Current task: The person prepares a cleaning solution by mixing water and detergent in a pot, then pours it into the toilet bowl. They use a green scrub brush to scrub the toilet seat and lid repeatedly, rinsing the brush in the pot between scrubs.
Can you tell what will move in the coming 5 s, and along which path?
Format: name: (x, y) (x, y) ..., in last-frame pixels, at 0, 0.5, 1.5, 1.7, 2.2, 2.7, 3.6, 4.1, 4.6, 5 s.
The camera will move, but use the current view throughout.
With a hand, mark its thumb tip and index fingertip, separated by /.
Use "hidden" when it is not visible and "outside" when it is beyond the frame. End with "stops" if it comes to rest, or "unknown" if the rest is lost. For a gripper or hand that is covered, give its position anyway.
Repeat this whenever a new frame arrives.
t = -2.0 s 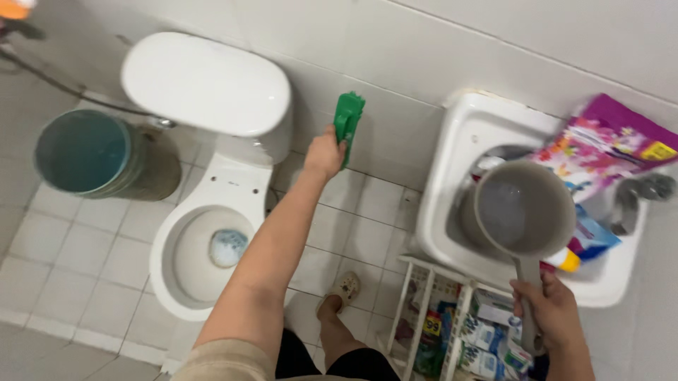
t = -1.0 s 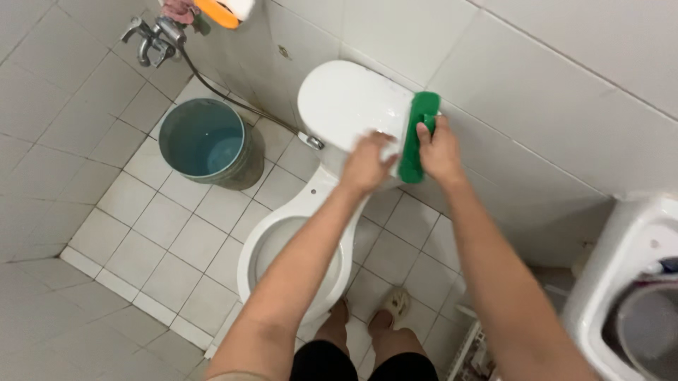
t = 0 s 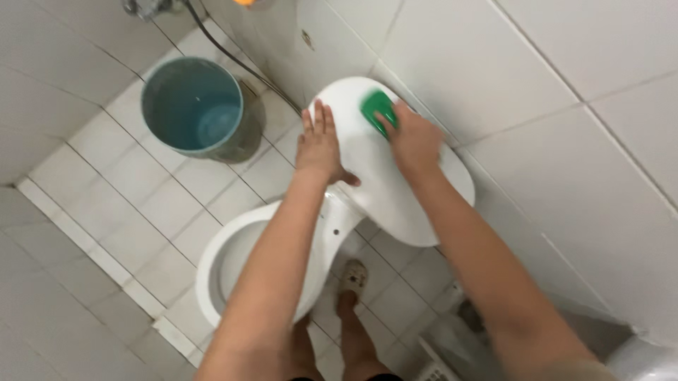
green scrub brush: (396, 128) (425, 124) (382, 95) (404, 168) (405, 184) (437, 185) (468, 174) (420, 186) (403, 132) (363, 150)
left hand: (357, 189)/(323, 105) (355, 187)/(320, 105) (365, 178)/(313, 115) (365, 182)/(314, 115) (365, 193)/(318, 122) (364, 187)/(325, 127) (372, 194)/(335, 143) (391, 206)/(351, 164) (395, 203)/(361, 167) (390, 202)/(365, 164)
right hand: (390, 118)/(408, 117) (408, 120)/(417, 115) (364, 92)/(377, 81) (381, 151)/(395, 142) (387, 169)/(401, 166) (418, 167)/(433, 165) (441, 157)/(454, 153) (393, 189)/(421, 189) (372, 126)/(401, 131) (340, 148)/(355, 141)

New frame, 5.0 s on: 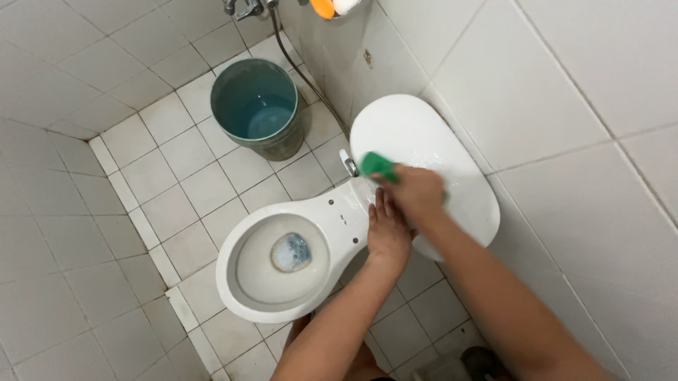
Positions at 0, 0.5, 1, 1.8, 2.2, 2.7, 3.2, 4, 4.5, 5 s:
green scrub brush: (400, 178) (414, 175) (430, 159) (450, 145) (465, 158) (464, 150) (460, 184) (459, 233) (477, 210) (479, 208)
left hand: (412, 233)/(397, 192) (418, 232)/(397, 190) (422, 235)/(398, 190) (427, 241)/(403, 190) (426, 240)/(403, 188) (423, 238)/(402, 186) (418, 235)/(394, 167) (398, 212)/(381, 151) (399, 205)/(386, 153) (401, 205)/(386, 151)
right hand: (380, 170)/(395, 168) (393, 164)/(417, 172) (405, 153)/(430, 163) (433, 136)/(453, 154) (446, 143)/(465, 158) (443, 138)/(460, 150) (436, 169)/(455, 182) (445, 214)/(459, 231) (455, 186)/(472, 213) (457, 183)/(472, 206)

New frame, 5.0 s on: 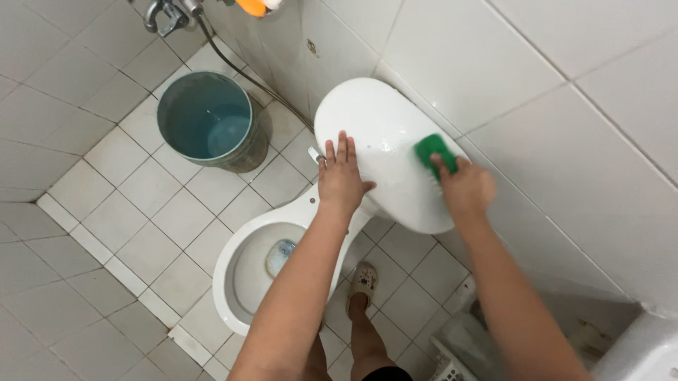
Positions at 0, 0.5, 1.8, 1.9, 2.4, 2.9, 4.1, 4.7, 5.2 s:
green scrub brush: (449, 171) (454, 196) (409, 158) (405, 155) (408, 149) (397, 135) (474, 209) (430, 205) (391, 157)
left hand: (375, 186)/(348, 136) (374, 188)/(350, 136) (358, 184)/(347, 137) (359, 184)/(346, 136) (364, 185)/(342, 131) (368, 189)/(336, 135) (369, 193)/(339, 132) (415, 227)/(443, 176) (400, 173)/(390, 140)
right hand: (424, 152)/(443, 171) (429, 184)/(446, 198) (385, 146)/(407, 162) (381, 146)/(404, 161) (390, 140)/(412, 156) (375, 128)/(398, 143) (461, 200)/(476, 217) (414, 208)/(423, 195) (514, 159)/(516, 149)

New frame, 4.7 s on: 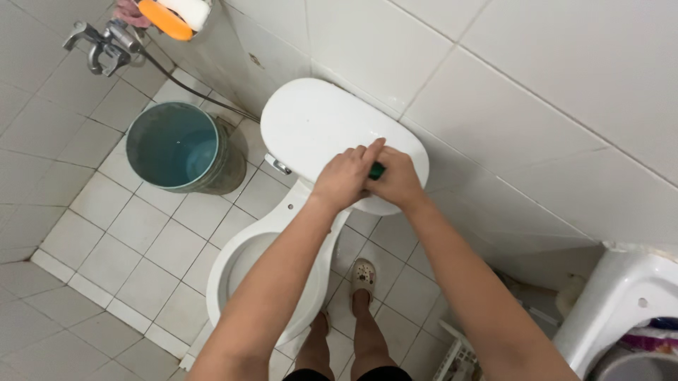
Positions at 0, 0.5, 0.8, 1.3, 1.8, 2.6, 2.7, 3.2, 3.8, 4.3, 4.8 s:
green scrub brush: (375, 170) (333, 132) (338, 135) (299, 131) (288, 118) (321, 130) (294, 126) (331, 136) (367, 159) (375, 161) (371, 151)
left hand: (367, 195)/(380, 139) (345, 146)/(327, 115) (339, 148)/(327, 113) (322, 150)/(302, 121) (312, 139)/(294, 117) (328, 149)/(311, 121) (314, 146)/(292, 119) (344, 160)/(326, 126) (365, 169)/(355, 131) (373, 174)/(362, 137) (364, 161)/(353, 125)
right hand: (360, 176)/(367, 162) (430, 104)/(425, 93) (415, 32)/(393, 5) (416, 41)/(394, 8) (415, 39)/(396, 8) (423, 125)/(419, 120) (435, 135)/(432, 130) (419, 180)/(421, 167) (406, 178)/(412, 162) (409, 179)/(414, 164) (406, 182)/(412, 169)

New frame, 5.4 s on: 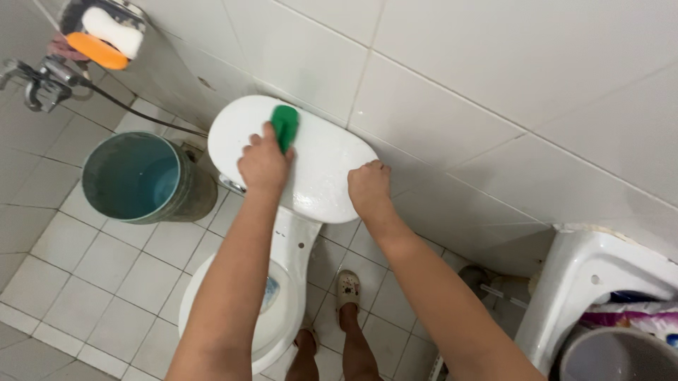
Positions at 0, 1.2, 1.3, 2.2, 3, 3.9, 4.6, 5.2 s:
green scrub brush: (279, 140) (314, 143) (320, 147) (246, 125) (271, 160) (355, 175) (356, 162) (235, 163)
left hand: (297, 155)/(273, 128) (315, 158)/(300, 120) (316, 161)/(306, 122) (264, 142)/(237, 111) (274, 177)/(260, 145) (351, 186)/(352, 154) (354, 177)/(360, 147) (259, 176)/(226, 156)
right hand: (360, 180)/(362, 182) (362, 179)/(366, 173) (362, 180)/(367, 170) (366, 183)/(371, 171) (360, 181)/(370, 168) (402, 199)/(405, 185) (400, 203)/(402, 189) (334, 212)/(334, 190)

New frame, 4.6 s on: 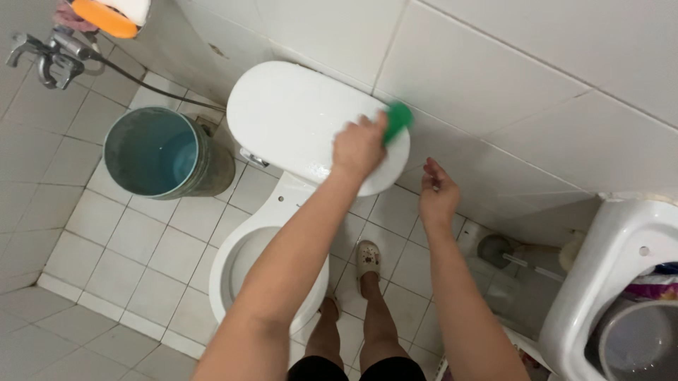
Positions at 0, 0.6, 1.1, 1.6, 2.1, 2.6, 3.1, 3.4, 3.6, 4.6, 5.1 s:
green scrub brush: (382, 133) (255, 140) (261, 178) (310, 197) (344, 205) (337, 204) (346, 207) (303, 191) (348, 207) (601, 294) (441, 255)
gray plastic dipper pot with handle: (643, 344) (643, 344) (643, 344) (643, 344) (643, 344) (643, 344) (643, 344) (643, 344) (643, 344) (643, 344) outside
left hand: (381, 150)/(386, 117) (281, 153)/(246, 133) (261, 174)/(247, 177) (306, 194)/(294, 194) (340, 203)/(321, 202) (332, 204)/(316, 203) (336, 205)/(323, 202) (305, 194)/(297, 192) (338, 206)/(331, 204) (616, 312)/(580, 264) (447, 255)/(424, 238)
right hand: (429, 176)/(431, 161) (360, 188)/(359, 165) (354, 189)/(354, 164) (358, 186)/(355, 165) (357, 183)/(353, 162) (356, 186)/(354, 163) (355, 187)/(353, 164) (356, 186)/(354, 163) (355, 186)/(352, 163) (609, 353)/outside (645, 380)/outside

